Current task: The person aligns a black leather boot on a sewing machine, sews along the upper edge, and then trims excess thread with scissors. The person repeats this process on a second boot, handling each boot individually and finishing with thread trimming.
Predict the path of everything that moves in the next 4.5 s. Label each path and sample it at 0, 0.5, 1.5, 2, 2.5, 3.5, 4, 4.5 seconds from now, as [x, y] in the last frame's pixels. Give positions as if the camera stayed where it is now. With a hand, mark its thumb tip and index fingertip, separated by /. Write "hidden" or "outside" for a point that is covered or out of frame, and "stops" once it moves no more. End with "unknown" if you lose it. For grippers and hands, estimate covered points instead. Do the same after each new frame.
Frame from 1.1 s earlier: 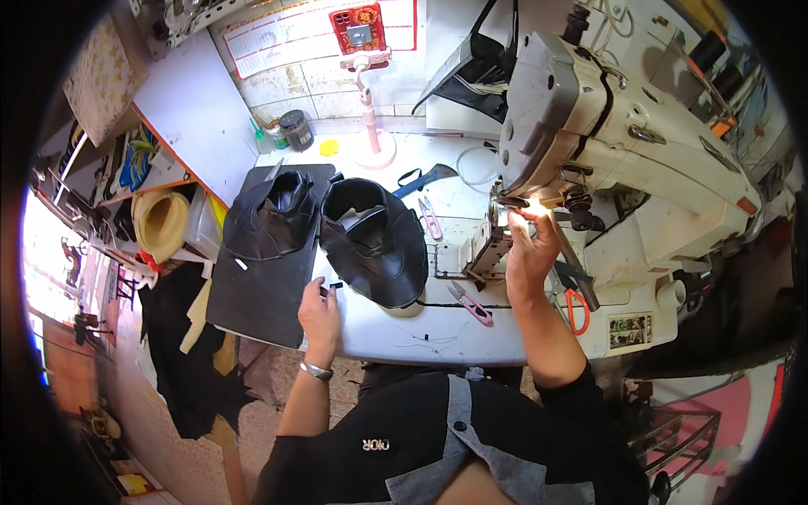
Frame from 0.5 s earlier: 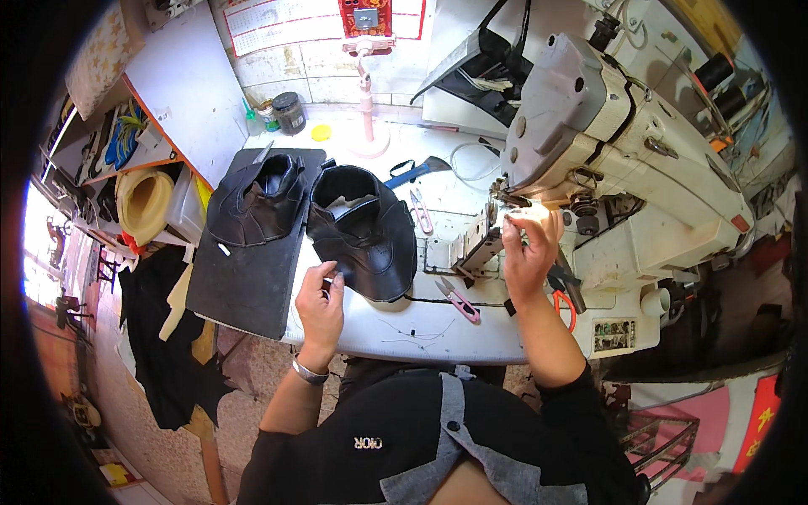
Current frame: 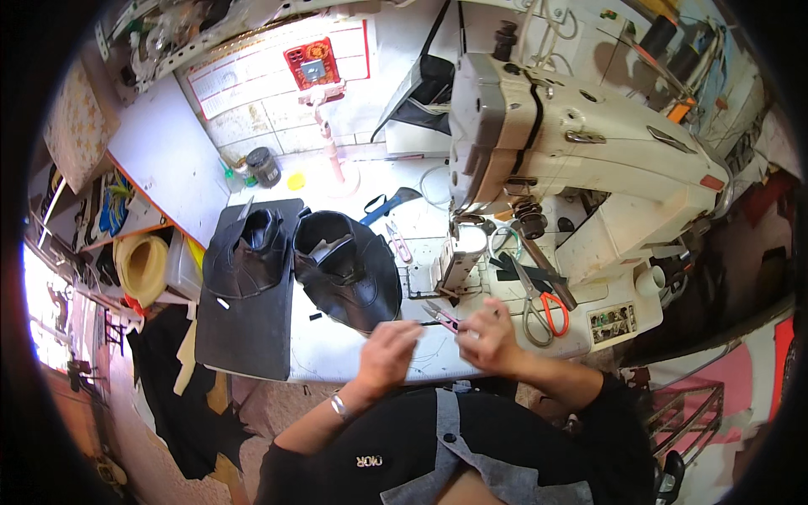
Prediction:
pink thread snips: [444, 318] [444, 318] [478, 333] [476, 323] [493, 299] stops
left hand: [411, 344]/[422, 329] [436, 334]/[440, 335] [458, 313]/[458, 312] [462, 317]/[464, 315] [434, 308]/[435, 307] [452, 318]/[452, 316] [445, 320]/[446, 319] [441, 317]/[442, 318]
right hand: [464, 340]/[465, 339] [475, 341]/[477, 335] [479, 330]/[464, 341] [480, 311]/[469, 327] [539, 324]/[550, 312] [609, 325]/[611, 321] [749, 207]/[762, 201] [738, 155]/[741, 154]

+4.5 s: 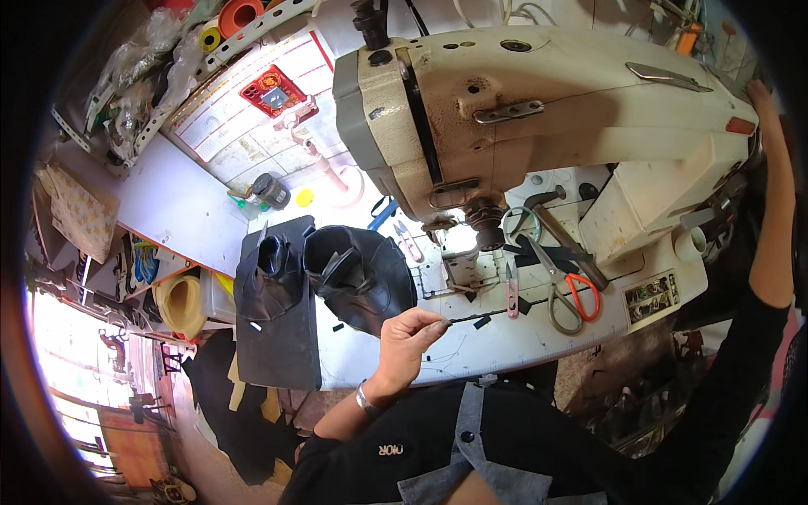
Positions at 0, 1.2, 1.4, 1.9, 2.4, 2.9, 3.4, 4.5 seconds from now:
small metal bobbin: [446, 323] [427, 247] [396, 264] [353, 303] [419, 341] [396, 318] [370, 291] [375, 303]
round metal bobbin cover: [460, 237] [460, 237] [460, 237] [460, 237] [460, 237] [463, 243] hidden [494, 236]
left hand: [442, 324]/[445, 324] [422, 248]/[424, 247] [389, 262]/[391, 261] [350, 303]/[352, 304] [424, 339]/[423, 343] [369, 297]/[369, 299] [384, 288]/[379, 285] [388, 306]/[383, 299]

